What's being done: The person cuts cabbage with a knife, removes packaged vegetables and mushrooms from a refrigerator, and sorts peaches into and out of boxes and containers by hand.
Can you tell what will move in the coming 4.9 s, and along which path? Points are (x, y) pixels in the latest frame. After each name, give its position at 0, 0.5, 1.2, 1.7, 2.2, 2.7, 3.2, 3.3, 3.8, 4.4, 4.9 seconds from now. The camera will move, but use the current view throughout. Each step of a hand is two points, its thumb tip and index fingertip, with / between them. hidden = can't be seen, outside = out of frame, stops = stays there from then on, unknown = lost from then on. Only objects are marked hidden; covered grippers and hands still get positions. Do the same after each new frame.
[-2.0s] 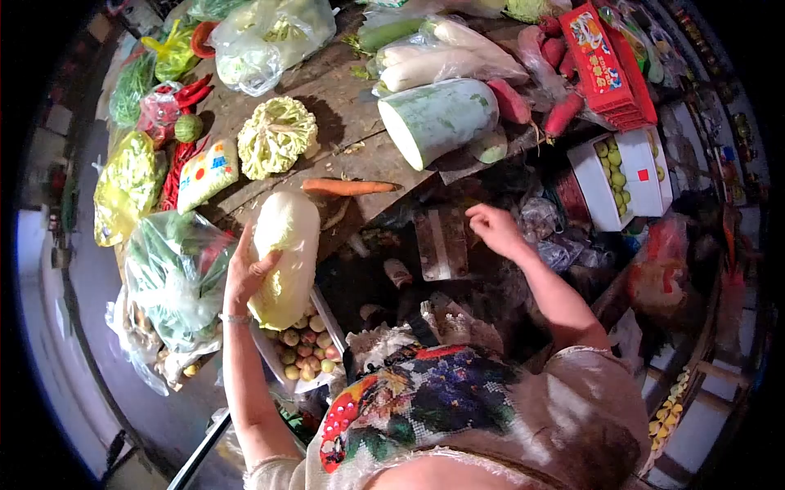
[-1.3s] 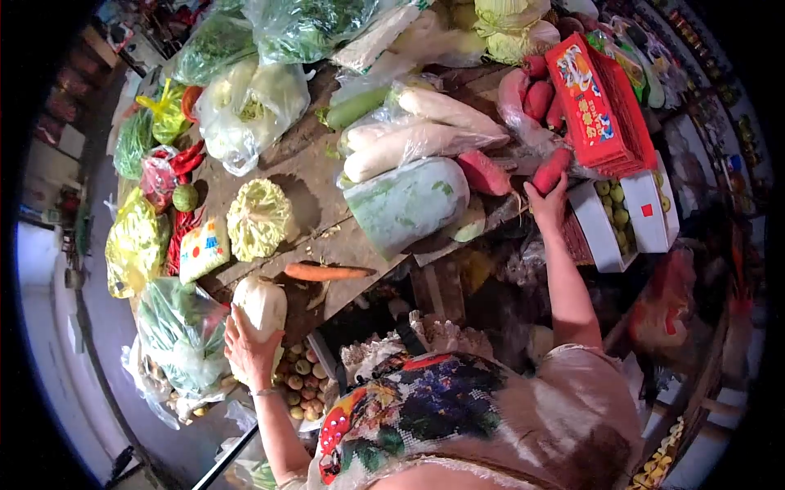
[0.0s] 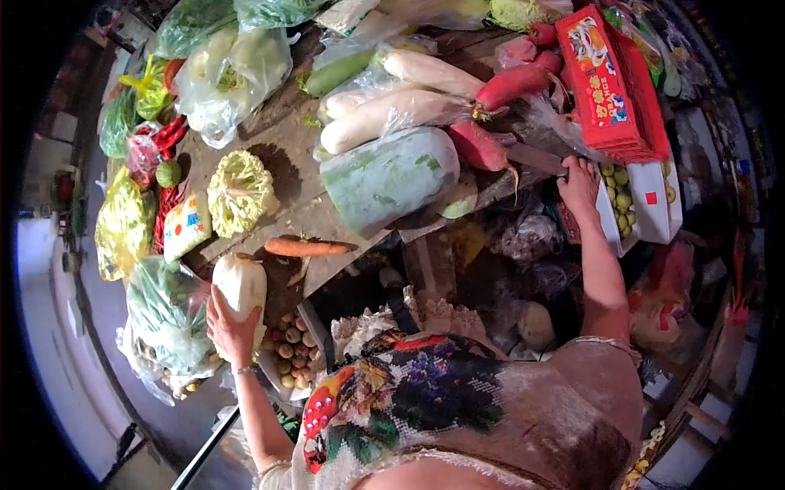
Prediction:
pale napa cabbage: (239, 300) (234, 299) (235, 311) (232, 313) (231, 313) (230, 310) (232, 309) (232, 310) (234, 305) (231, 303) (221, 309)
long kitchen knife: (542, 160) (576, 196) (256, 250) (223, 231) (257, 258) (256, 249) (255, 247) (257, 251) (285, 266) (241, 287) (253, 245)
left hand: (254, 313)/(211, 287) (249, 309)/(201, 286) (262, 316)/(219, 295) (257, 314)/(216, 293) (257, 314)/(216, 292) (252, 307)/(213, 291) (254, 307)/(214, 290) (254, 310)/(213, 293) (242, 306)/(206, 286) (232, 302)/(206, 282) (217, 301)/(210, 282)
right hand: (563, 180)/(567, 166) (607, 236)/(614, 225) (299, 304)/(311, 296) (258, 289)/(263, 273) (295, 292)/(301, 278) (298, 271)/(297, 261) (299, 270)/(293, 260) (300, 272)/(292, 259) (316, 292)/(320, 281) (294, 307)/(291, 296) (291, 269)/(288, 260)

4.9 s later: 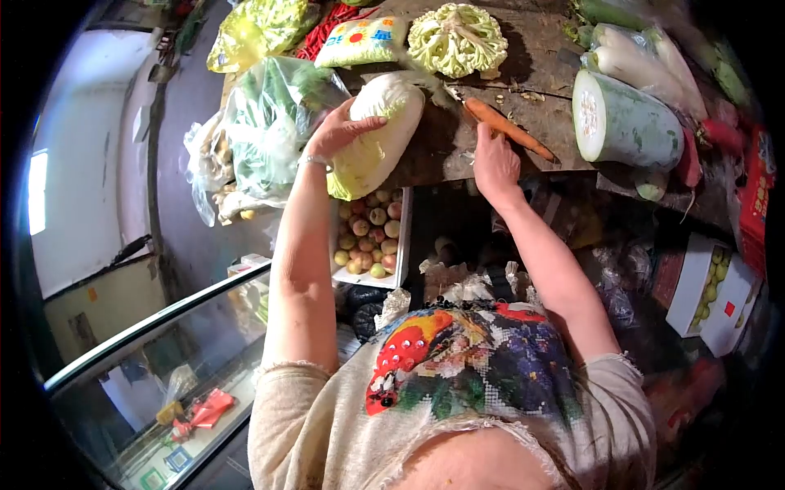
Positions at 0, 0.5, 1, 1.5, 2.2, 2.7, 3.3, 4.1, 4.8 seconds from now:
pale napa cabbage: (375, 135) (375, 144) (391, 151) (489, 125) hidden hidden hidden hidden hidden
long kitchen knife: (444, 96) (456, 119) (459, 127) stops
left hand: (385, 120)/(374, 101) (384, 137)/(365, 106) (404, 182)/(363, 127) (488, 234)/(508, 147) (515, 170)/(510, 138) (535, 164)/(536, 140) (513, 173)/(516, 154) unknown
right hand: (482, 141)/(483, 130) (485, 172)/(494, 149) (397, 174)/(415, 153) (467, 175)/(468, 124) unknown

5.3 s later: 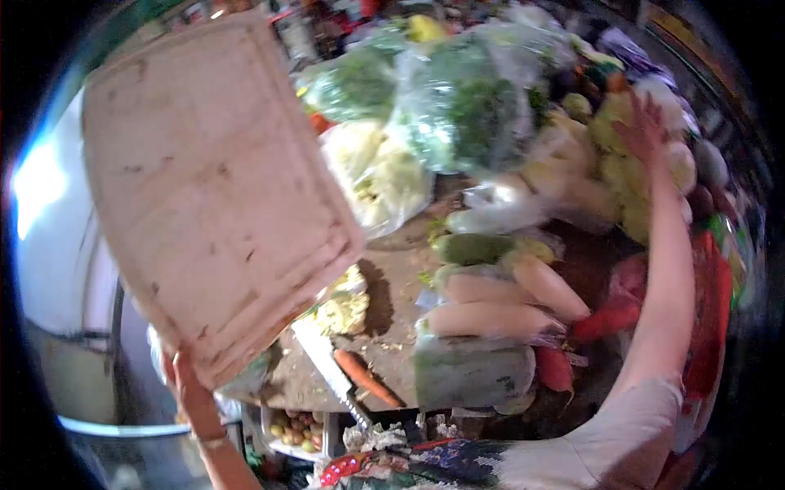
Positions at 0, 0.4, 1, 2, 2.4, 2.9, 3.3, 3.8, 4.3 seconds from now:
white foam box lid: (215, 196) (225, 298) (262, 312) (198, 382) stops
left hand: (179, 346)/(168, 320) (221, 416)/(223, 396) (306, 478)/(311, 468) outside outside unknown
right hand: (621, 126)/(632, 88) (391, 343)/(391, 297) (402, 329)/(383, 308) (224, 372)/(212, 359) (185, 437)/(175, 425) unknown

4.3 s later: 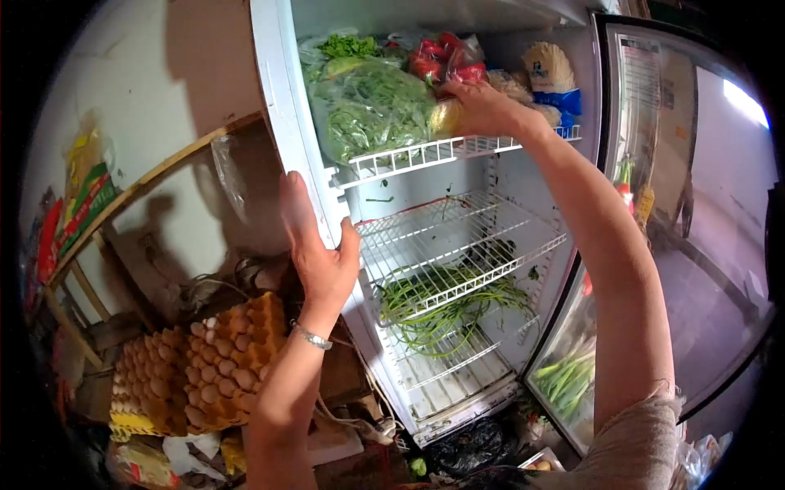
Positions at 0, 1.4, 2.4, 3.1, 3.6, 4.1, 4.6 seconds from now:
yellow pack of baby cabbage with sun label: (451, 118) (504, 85) (582, 140) (586, 230) (446, 240) (428, 256) (424, 228)
right hand: (453, 134)/(438, 95) (539, 94)/(535, 61) (606, 172)/(603, 147) (625, 264)/(589, 244) (476, 272)/(478, 228) (466, 275)/(449, 231) (437, 264)/(442, 248)

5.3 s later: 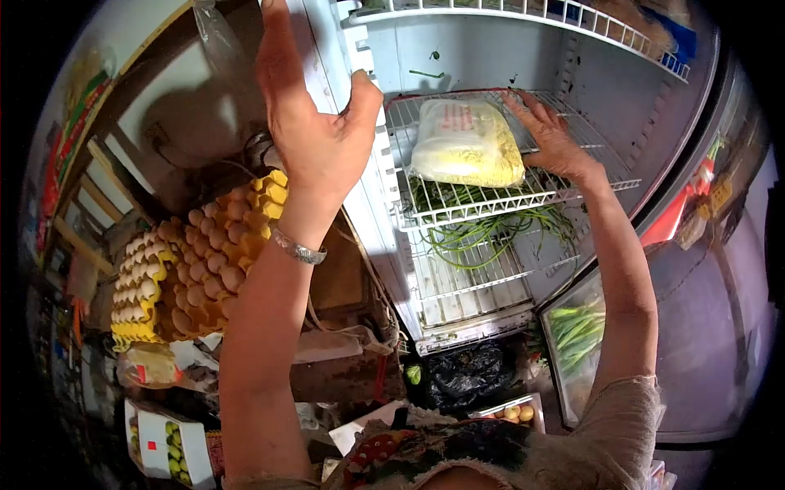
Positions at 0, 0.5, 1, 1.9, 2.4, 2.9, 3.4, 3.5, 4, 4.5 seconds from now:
yellow pack of baby cabbage with sun label: (466, 143) (461, 145) (462, 152) (463, 163) (457, 143) (435, 109) (448, 152) (449, 156) (459, 150) (459, 150)
blue and clear pack of enoki mushrooms: hidden hidden hidden hidden hidden hidden hidden (679, 8) (679, 8) outside
left hand: (362, 77)/(279, 9) (357, 72)/(274, 8) (358, 81)/(282, 13) (347, 71)/outside (350, 74)/outside (347, 76)/outside (362, 83)/(291, 22) (379, 76)/(286, 4) (352, 78)/outside (351, 81)/(272, 2)
right hand: (520, 161)/(501, 102) (493, 169)/(470, 114) (484, 106)/(470, 63) (480, 154)/(473, 120) (495, 146)/(480, 102) (462, 60)/(459, 65) (503, 89)/(495, 93) (508, 84)/(496, 91) (653, 70)/(648, 63) unknown

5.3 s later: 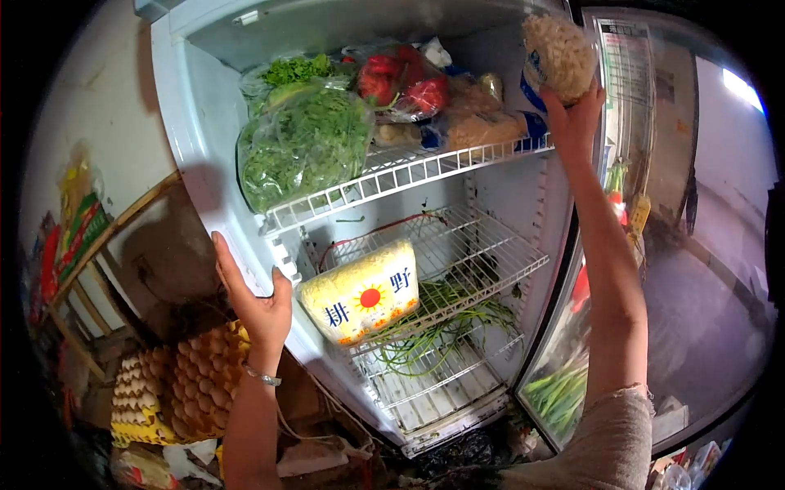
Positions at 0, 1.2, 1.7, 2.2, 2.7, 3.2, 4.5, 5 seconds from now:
blue and clear pack of enoki mushrooms: (557, 61) (461, 118) (461, 118) (461, 118) hidden hidden hidden hidden
blue and clear pack of enoki mushrooms: (491, 130) (483, 118) (499, 87) (501, 91) (491, 93) (490, 94) (490, 94) hidden
clear bag of leafy greens: (304, 147) (304, 147) (304, 147) (304, 147) (304, 147) (304, 147) (318, 107) (526, 216)
right hand: (542, 92)/(582, 62) (505, 102)/(503, 102) (523, 78)/(518, 81) (519, 86)/(526, 92) (516, 85)/(523, 76) (380, 132)/(342, 74) outside (606, 225)/(598, 210)

